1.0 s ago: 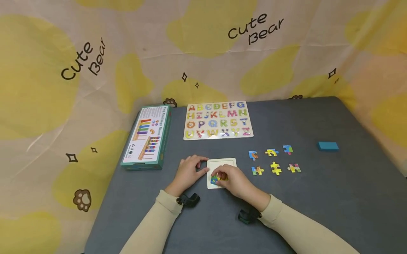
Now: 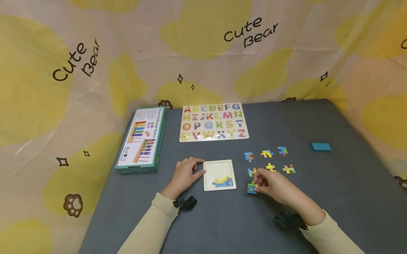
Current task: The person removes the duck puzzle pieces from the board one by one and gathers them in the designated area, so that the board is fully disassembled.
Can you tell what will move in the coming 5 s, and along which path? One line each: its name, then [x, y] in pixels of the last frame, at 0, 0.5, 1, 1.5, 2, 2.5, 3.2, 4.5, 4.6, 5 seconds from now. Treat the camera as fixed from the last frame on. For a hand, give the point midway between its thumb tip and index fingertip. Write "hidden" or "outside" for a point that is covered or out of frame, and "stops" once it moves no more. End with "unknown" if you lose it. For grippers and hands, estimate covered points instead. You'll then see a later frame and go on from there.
yellow and blue edge puzzle piece: [219, 183] [219, 183] [219, 183] [219, 183] [219, 183] [217, 181] [218, 182] [275, 189] stops
right hand: [252, 188] [253, 193] [255, 191] [258, 191] [217, 179] [213, 184] [214, 184] [274, 192] [275, 190] [266, 183]

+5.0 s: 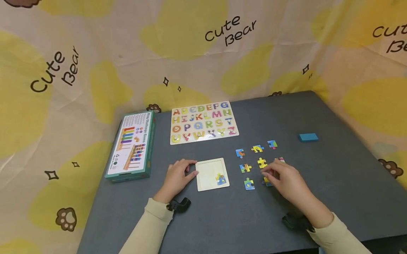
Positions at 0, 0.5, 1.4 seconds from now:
blue and yellow corner puzzle piece: [221, 179] [220, 180] [237, 171]
right hand: [258, 177] [216, 181] [234, 173]

